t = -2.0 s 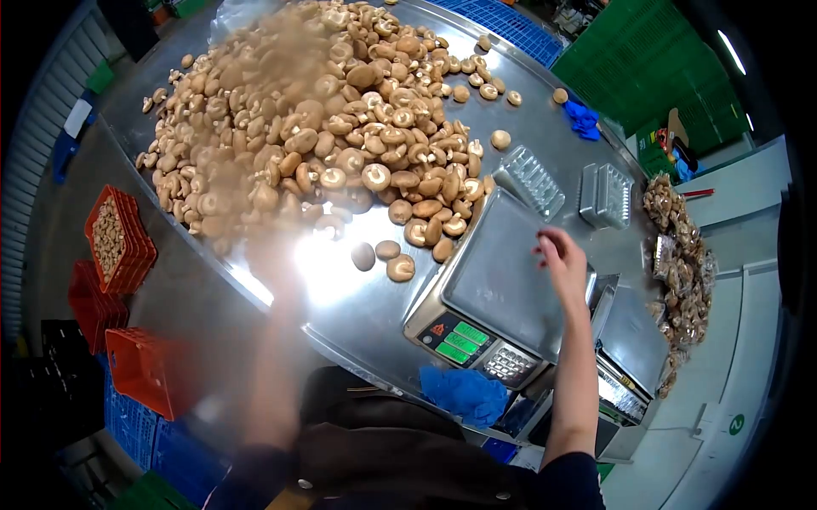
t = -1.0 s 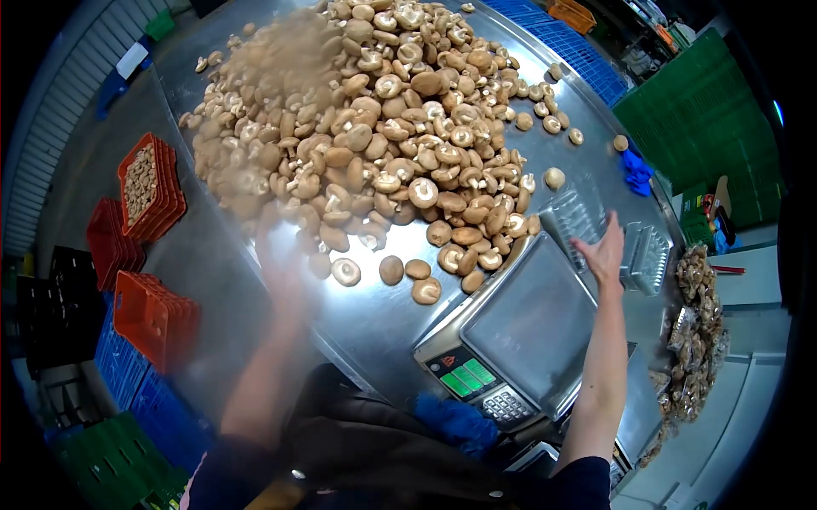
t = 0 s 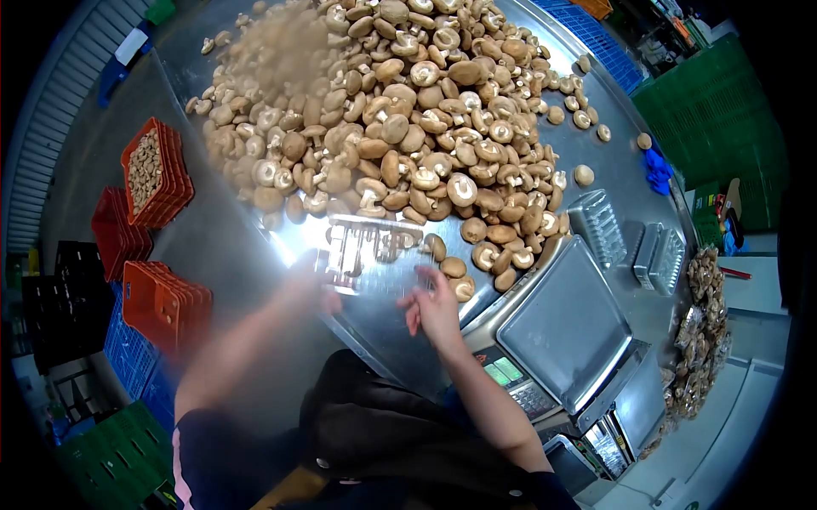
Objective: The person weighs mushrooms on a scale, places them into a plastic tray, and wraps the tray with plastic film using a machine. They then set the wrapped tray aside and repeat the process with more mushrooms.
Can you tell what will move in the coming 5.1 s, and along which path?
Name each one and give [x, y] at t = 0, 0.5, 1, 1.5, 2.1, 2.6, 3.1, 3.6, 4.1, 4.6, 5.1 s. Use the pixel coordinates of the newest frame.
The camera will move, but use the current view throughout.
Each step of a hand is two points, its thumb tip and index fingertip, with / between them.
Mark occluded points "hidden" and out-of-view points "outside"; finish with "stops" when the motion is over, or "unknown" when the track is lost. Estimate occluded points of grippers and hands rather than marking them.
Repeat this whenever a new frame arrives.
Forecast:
clear plastic tray: [373, 258] [379, 247] [388, 223] [485, 276] [555, 338] [562, 342] stops
large brown mushroom: hidden hidden hidden hidden hidden hidden [491, 343] [581, 354] stops
round brown mushroom: hidden hidden hidden hidden hidden hidden hidden [539, 385] [461, 401] hidden hidden
small brown mushroom: hidden hidden hidden hidden hidden hidden hidden hidden hidden [487, 304] [555, 356]
left hand: [329, 280]/[330, 264] [336, 248]/[345, 237] [350, 245]/[351, 224] [438, 300]/[443, 272] [504, 314]/[519, 291] [425, 275]/[437, 258] [458, 296]/[467, 277] [544, 364]/[547, 367] [456, 407]/[464, 378] [440, 330]/[448, 307] [542, 373]/[561, 374]
right hand: [415, 295]/[413, 279] [418, 263]/[421, 246] [433, 246]/[439, 225] [530, 328]/[546, 302] [572, 385]/[591, 367] [443, 300]/[450, 276] [500, 369]/[540, 348] [566, 399]/[603, 381] [454, 422]/[486, 397] [452, 407]/[461, 390] [500, 416]/[506, 405]

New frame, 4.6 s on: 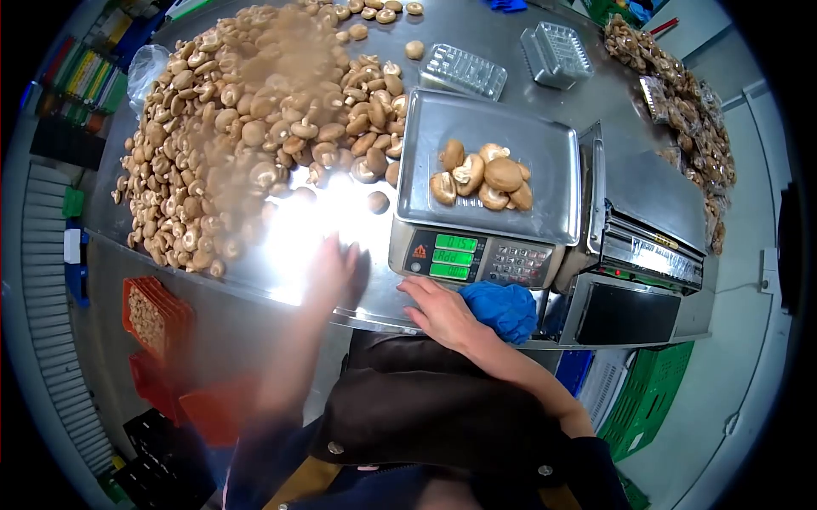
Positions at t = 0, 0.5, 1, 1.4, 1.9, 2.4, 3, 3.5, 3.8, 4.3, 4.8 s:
clear plastic tray: [483, 181] [483, 181] [483, 181] [524, 184] [681, 208] [689, 218] [689, 218] [682, 307] [645, 314] [582, 371] [632, 420]
large brown mushroom: [503, 175] [503, 175] [503, 175] [543, 179] [692, 204] [695, 213] [695, 213] [694, 318] [656, 322] [596, 373] hidden
small brown mushroom: [378, 201] [453, 191] [471, 198] [502, 203] [672, 215] [683, 226] [683, 226] [674, 324] [635, 330] [568, 387] hidden
clear plastic wrapping film: hidden hidden hidden hidden [664, 266] [671, 263] [690, 192] [674, 301] [637, 312] [572, 372] [618, 425]
left hand: [355, 251]/[345, 228] [451, 216]/[460, 199] [456, 199]/[412, 147] [498, 213]/[469, 141] [668, 215]/[663, 168] [644, 248]/[663, 236] [680, 174]/[674, 144] [675, 307]/[667, 291] [627, 302]/[616, 303] [548, 351]/[547, 360] [660, 402]/[667, 372]
right hand: [409, 311]/[402, 289] [458, 289]/[455, 274] [538, 203]/[559, 184] [561, 201]/[587, 165] [700, 217]/[698, 200] [701, 274]/[703, 260] [721, 196]/[716, 187] [704, 291]/[698, 300] [674, 304]/[669, 307] [611, 356]/[608, 361] [630, 398]/[614, 393]

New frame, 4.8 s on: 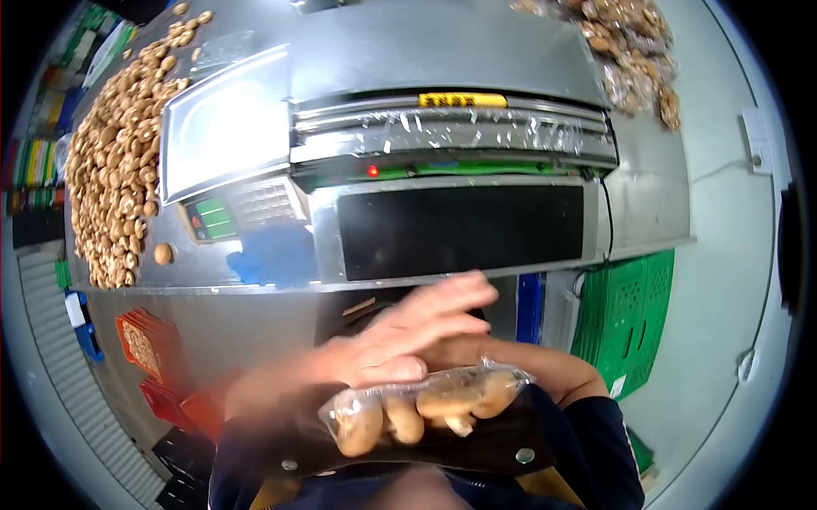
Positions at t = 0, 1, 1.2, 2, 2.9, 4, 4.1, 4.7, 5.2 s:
clear plastic tray: [223, 51] [223, 51] [223, 51] [211, 59] [160, 257] [136, 216] [136, 199] [199, 148] [179, 152]
brown mushroom with white stem: hidden hidden hidden hidden hidden [140, 186] [142, 171] [221, 123] [192, 131]
left hand: [413, 392]/[436, 330] [162, 261]/[146, 251] [148, 233]/[133, 222] [138, 241]/[119, 239] [149, 280]/[157, 281] [127, 245]/[126, 238] [125, 233]/[126, 225] [173, 179]/[176, 170] [153, 175]/[141, 140]
right hand: [393, 366]/[365, 355] [231, 54]/[245, 55] [178, 96]/[182, 80] [221, 74]/[217, 36] [161, 244]/[173, 239] [146, 207]/[150, 193] [147, 195]/[152, 178] [233, 153]/[235, 127] [193, 145]/[209, 101]

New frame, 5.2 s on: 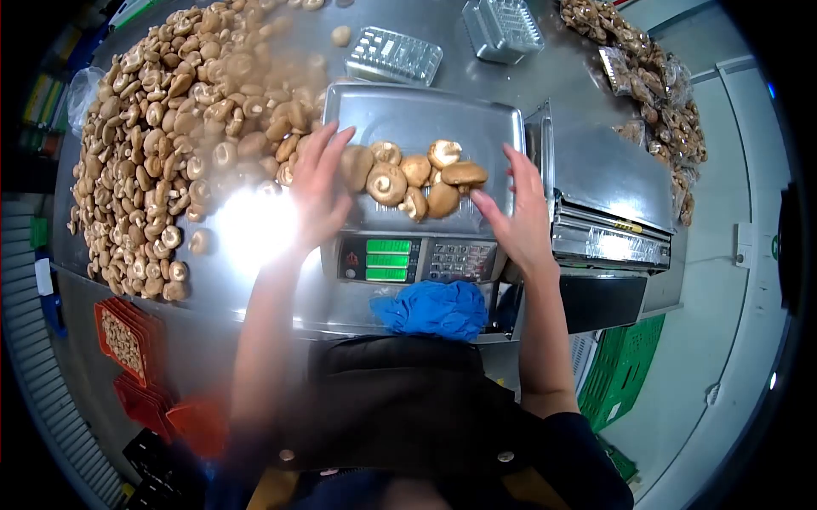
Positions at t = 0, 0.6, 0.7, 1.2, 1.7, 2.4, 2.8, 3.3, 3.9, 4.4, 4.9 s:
brown mushroom with white stem: [463, 173] [473, 175] [475, 175] [485, 176] [472, 179] [500, 168] [513, 188] [493, 173] [494, 186] [490, 192] [446, 176]
small mushroom with stem: hidden hidden hidden hidden hidden [386, 231] [428, 205] [469, 179] hidden hidden hidden
left hand: [339, 191]/[348, 134] [387, 193]/[401, 134] [394, 191]/[413, 135] [424, 206]/[417, 136] [211, 236]/[209, 210] [397, 233]/[389, 195] [470, 204]/[475, 168] [380, 215]/[385, 195] [322, 264]/[320, 240] [276, 249]/[261, 226] [404, 193]/[398, 159]
right hand: [474, 197]/[503, 155] [443, 185]/[445, 164] [447, 184]/[447, 162] [477, 188]/[479, 157] [494, 193]/[494, 155] [494, 177]/[505, 153] [510, 194]/[518, 174] [491, 184]/[497, 157] [409, 263]/[420, 219] [479, 200]/[495, 164] [449, 184]/[464, 168]

